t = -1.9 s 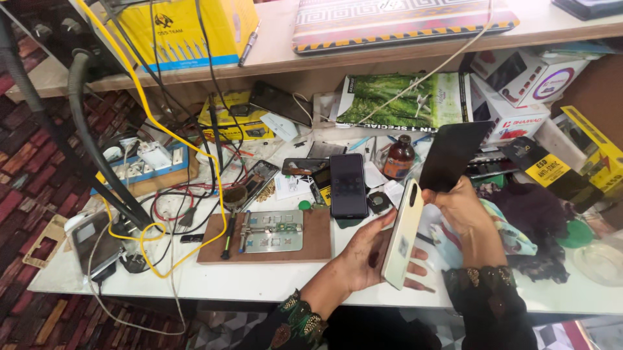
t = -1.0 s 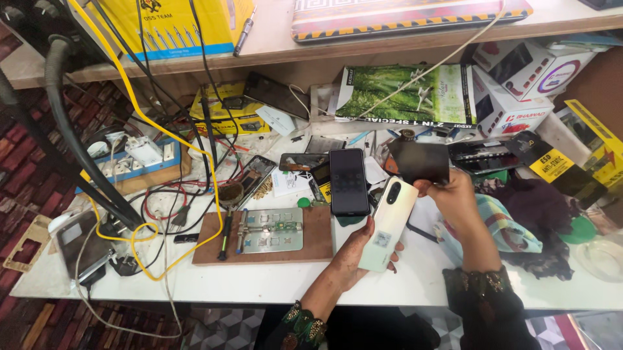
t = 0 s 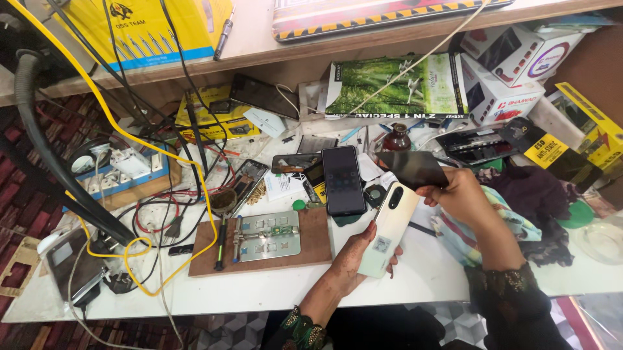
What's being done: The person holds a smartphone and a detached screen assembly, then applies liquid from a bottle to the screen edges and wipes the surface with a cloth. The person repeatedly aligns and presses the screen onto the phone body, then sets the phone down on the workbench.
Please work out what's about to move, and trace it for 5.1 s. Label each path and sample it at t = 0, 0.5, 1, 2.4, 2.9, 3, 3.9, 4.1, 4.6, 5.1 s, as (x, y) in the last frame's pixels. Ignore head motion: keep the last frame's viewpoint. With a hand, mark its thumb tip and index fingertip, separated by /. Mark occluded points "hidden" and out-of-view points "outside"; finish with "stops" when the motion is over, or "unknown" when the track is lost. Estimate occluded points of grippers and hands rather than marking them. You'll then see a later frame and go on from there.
pale gold-green smartphone: (388, 231) (384, 231) (383, 242) (376, 246) (375, 246) (374, 247) (374, 245) (373, 244) (376, 253) (375, 253)
black detached screen assembly: (414, 170) (413, 160) (384, 159) (378, 164) (382, 161) (386, 159) (379, 164) (372, 161) (386, 169) (388, 173)
left hand: (369, 222)/(396, 234) (366, 218)/(395, 230) (360, 209)/(404, 224) (362, 196)/(399, 213) (361, 196)/(398, 211) (361, 197)/(399, 213) (358, 193)/(399, 208) (356, 193)/(401, 209) (370, 199)/(411, 228) (366, 198)/(410, 227)
right hand: (420, 190)/(416, 188) (403, 187)/(405, 188) (395, 190)/(398, 186) (392, 199)/(393, 198) (391, 199)/(396, 201) (392, 199)/(397, 201) (396, 198)/(397, 204) (403, 182)/(396, 189) (401, 203)/(396, 193) (395, 203)/(394, 197)

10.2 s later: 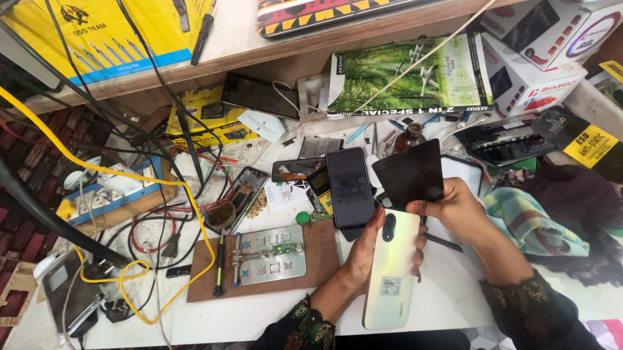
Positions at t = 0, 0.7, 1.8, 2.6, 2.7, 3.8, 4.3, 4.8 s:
pale gold-green smartphone: (392, 269) (386, 260) (400, 244) (402, 245) (402, 246) (400, 245) (393, 244) (390, 260)
black detached screen assembly: (410, 176) (394, 158) (426, 135) (441, 140) (443, 140) (418, 142) (414, 140) (395, 152)
left hand: (376, 207)/(421, 231) (371, 195)/(424, 223) (371, 209)/(429, 237) (373, 215)/(428, 239) (373, 215)/(429, 239) (372, 206)/(426, 222) (369, 206)/(418, 210) (363, 204)/(414, 216)
right hand: (412, 209)/(412, 206) (411, 209)/(409, 196) (428, 180)/(424, 183) (433, 181)/(430, 184) (433, 182)/(430, 183) (430, 181)/(426, 181) (424, 188)/(421, 179) (408, 197)/(405, 189)

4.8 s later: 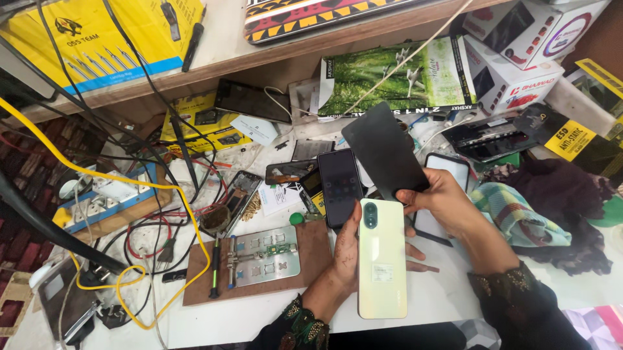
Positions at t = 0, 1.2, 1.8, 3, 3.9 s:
pale gold-green smartphone: (383, 258) (381, 259) (371, 251) (373, 256) (371, 258)
black detached screen assembly: (386, 153) (409, 162) (399, 171) (401, 175) (398, 180)
left hand: (355, 204)/(405, 213) (354, 205)/(395, 205) (346, 199)/(385, 199) (353, 199)/(396, 214) (354, 202)/(398, 219)
right hand: (399, 195)/(396, 188) (409, 193)/(405, 190) (410, 196)/(407, 195) (407, 207)/(406, 207) (406, 213)/(406, 214)

